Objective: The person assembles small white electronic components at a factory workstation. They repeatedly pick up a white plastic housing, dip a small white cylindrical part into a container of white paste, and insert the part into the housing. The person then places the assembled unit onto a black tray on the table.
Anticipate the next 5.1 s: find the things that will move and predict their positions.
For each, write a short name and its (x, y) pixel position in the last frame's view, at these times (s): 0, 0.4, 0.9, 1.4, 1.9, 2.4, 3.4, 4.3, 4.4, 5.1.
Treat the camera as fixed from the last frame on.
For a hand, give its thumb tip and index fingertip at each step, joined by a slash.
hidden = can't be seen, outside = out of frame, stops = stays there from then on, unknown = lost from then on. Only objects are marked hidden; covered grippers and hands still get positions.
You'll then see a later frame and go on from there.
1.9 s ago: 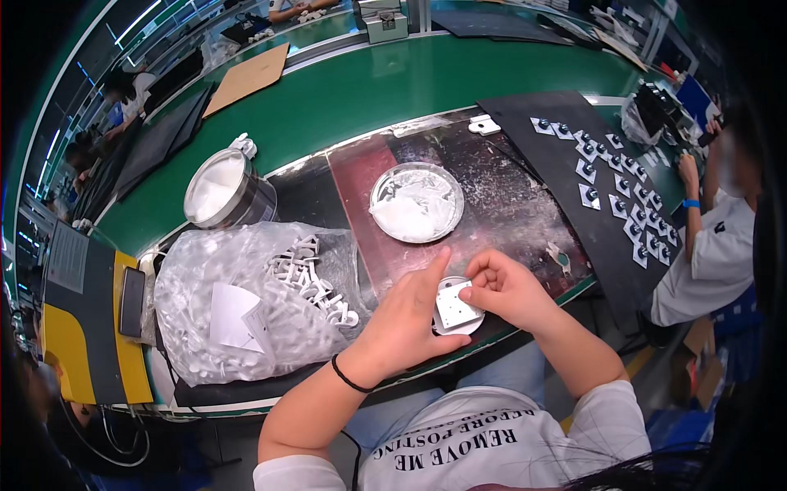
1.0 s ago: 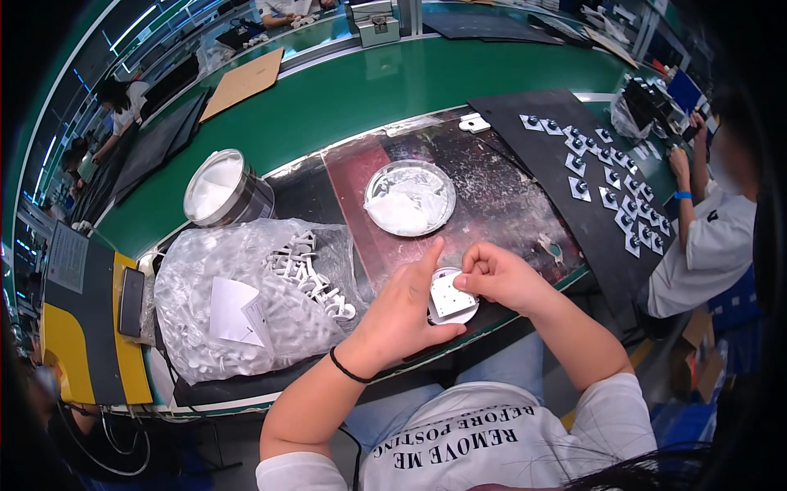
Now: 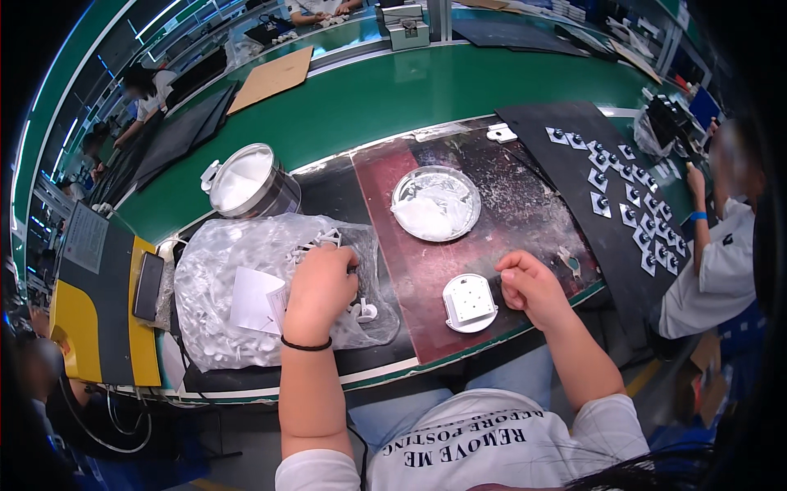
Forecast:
white round plastic housing: (470, 304) (470, 304) (470, 304) (470, 304) (470, 304) (470, 304) (467, 304) (469, 303) (474, 299) (392, 106)
square metal plate with black lens: (471, 301) (471, 301) (471, 301) (471, 301) (471, 301) (471, 301) (469, 301) (471, 301) (476, 297) (392, 96)
small white plastic pin: hidden (336, 240) (421, 257) (455, 282) (450, 201) (446, 202) (473, 264) (469, 280) (472, 276) (384, 82)
left hand: (350, 277)/(349, 261) (331, 248)/(333, 232) (426, 274)/(408, 225) (460, 301)/(443, 242) (429, 269)/(397, 212) (431, 271)/(402, 216) (465, 335)/(449, 232) (467, 335)/(458, 238) (471, 336)/(460, 237) (474, 307)/(486, 263)
right hand: (502, 271)/(496, 267) (506, 270)/(501, 269) (456, 292)/(462, 271) (472, 290)/(470, 275) (475, 208)/(477, 202) (470, 207)/(473, 205) (474, 279)/(465, 268) (501, 297)/(490, 279) (504, 294)/(494, 280) (439, 106)/(441, 104)

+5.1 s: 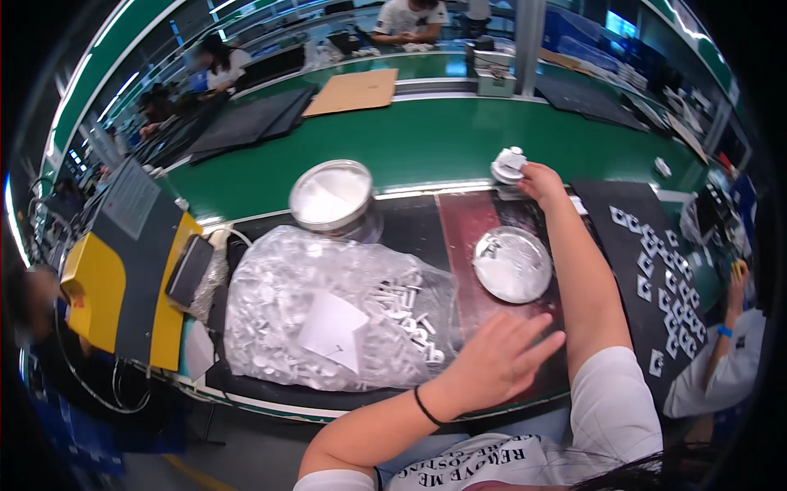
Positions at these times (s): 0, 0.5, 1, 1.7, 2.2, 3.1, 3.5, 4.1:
white round plastic housing: (508, 171) (480, 166) stops
square metal plate with black lens: (510, 161) (481, 156) stops
small white plastic pin: (516, 151) (486, 147) stops
left hand: (531, 366)/(558, 332) (532, 364)/(557, 330) (510, 342)/(524, 322) (484, 314)/(496, 298) (487, 314)/(497, 300) (492, 323)/(499, 309) stops
right hand: (519, 166)/(519, 163) (524, 165)/(519, 167) (563, 207)/(556, 205) (563, 205)/(555, 203) (559, 211)/(555, 208) (557, 220)/(553, 215) stops

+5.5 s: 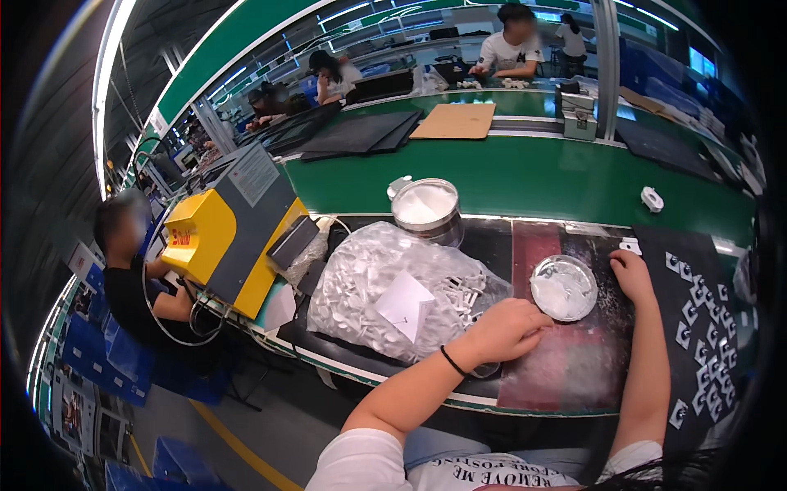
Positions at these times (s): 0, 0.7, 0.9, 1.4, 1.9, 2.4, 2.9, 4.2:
white round plastic housing: (652, 199) (652, 199) (652, 199) (652, 199) (597, 182) (559, 200) (601, 358) (580, 367)
square metal plate with black lens: (678, 414) (678, 414) (678, 414) (678, 414) (678, 414) (678, 414) (678, 414) (593, 390)
left hand: (539, 337)/(548, 326) (536, 338)/(547, 327) (535, 338)/(545, 327) (537, 341)/(548, 329) (540, 337)/(549, 322) (546, 335)/(550, 294) (546, 395)/(569, 328) (541, 402)/(572, 338)
right hand: (614, 262)/(614, 256) (611, 262)/(611, 257) (611, 263)/(611, 258) (614, 244)/(613, 245) (598, 210)/(604, 207) (601, 240)/(597, 236) (582, 395)/(582, 375) (601, 397)/(605, 381)

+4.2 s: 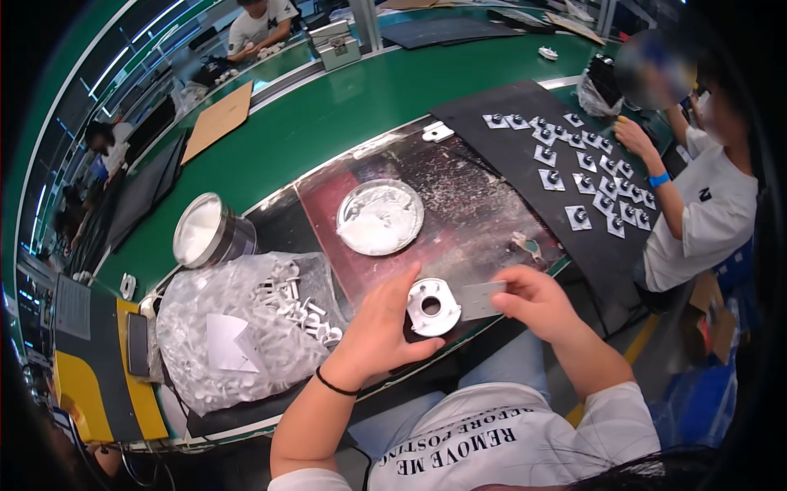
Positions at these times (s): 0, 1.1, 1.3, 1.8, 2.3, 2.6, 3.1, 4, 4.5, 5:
square metal plate with black lens: (480, 300) (433, 310) stops
small white plastic pin: hidden hidden hidden hidden hidden (316, 296) (344, 272) (404, 203) (400, 209) (399, 210)
left hand: (436, 341)/(418, 263) (440, 343)/(422, 261) (442, 346)/(421, 263) (333, 302)/(319, 285) (308, 306)/(310, 300) (306, 297)/(308, 291) (339, 267)/(332, 266) (364, 277)/(363, 262) stops
right hand: (497, 298)/(490, 279) (443, 302)/(442, 282) (444, 304)/(445, 285) (480, 256)/(476, 246) (481, 258)/(476, 256) (470, 259)/(464, 254) (417, 276)/(417, 262) (423, 202)/(423, 195) (416, 208)/(417, 205) (416, 209)/(419, 207)

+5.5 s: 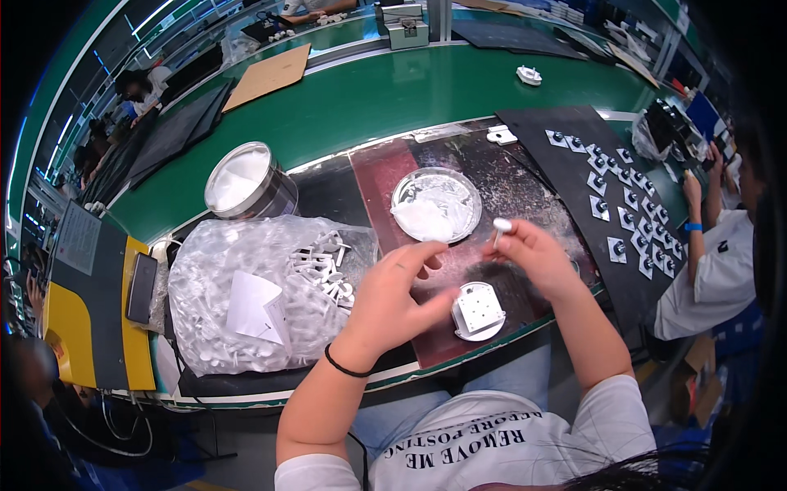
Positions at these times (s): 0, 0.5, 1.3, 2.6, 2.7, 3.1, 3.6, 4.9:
white round plastic housing: (477, 312) (477, 314) (487, 305) (324, 106) stops
square metal plate with black lens: (478, 308) (477, 312) (488, 303) (321, 100) stops
small white plastic pin: (500, 228) (484, 276) (486, 281) (316, 92) stops
white round plastic housing: (529, 76) (529, 76) (529, 76) (464, 78) (465, 80) (452, 84) (456, 275) (589, 287)
left hand: (452, 298)/(441, 252) (467, 345)/(465, 276) (472, 336)/(469, 273) (463, 299)/(478, 255) (462, 296)/(476, 254) (466, 302)/(479, 260) (469, 303)/(457, 251) (476, 358)/(513, 326)
right hand: (497, 240)/(485, 234) (477, 290)/(470, 279) (509, 302)/(499, 280) (467, 90)/(471, 71) (465, 93)/(467, 73) (459, 95)/(454, 78) (488, 272)/(452, 256) (619, 321)/(631, 303)

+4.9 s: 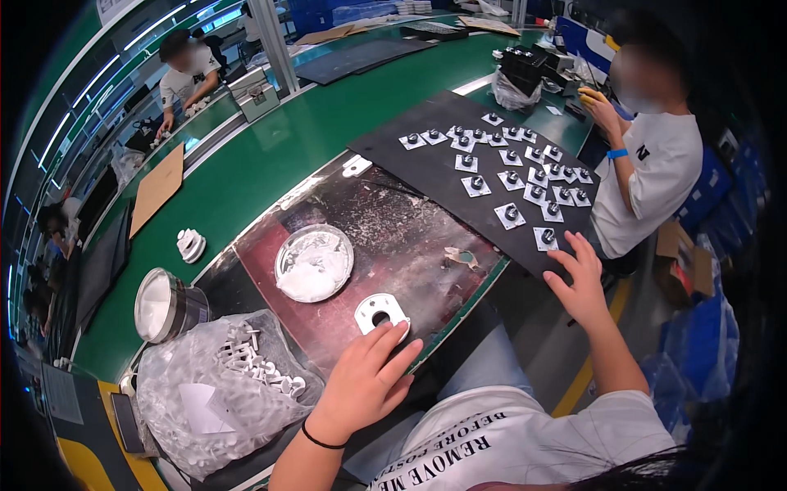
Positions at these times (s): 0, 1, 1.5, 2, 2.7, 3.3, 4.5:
white round plastic housing: (381, 318) (384, 315) (385, 315) (378, 315) (364, 324) (359, 325) (338, 353)
square metal plate with black lens: (546, 238) (521, 252) (519, 254) (516, 255) (466, 285) (387, 317) (359, 341)
left hand: (405, 381)/(418, 343) (400, 379)/(413, 347) (400, 377)/(411, 349) (401, 375)/(406, 343) (395, 363)/(351, 299) (398, 350)/(350, 294) (266, 338)/(257, 330)
right hand: (547, 278)/(552, 255) (525, 295)/(531, 277) (525, 273)/(527, 268) (524, 273)/(528, 269) (480, 282)/(482, 275) (384, 299)/(393, 287) (362, 326)/(364, 313)

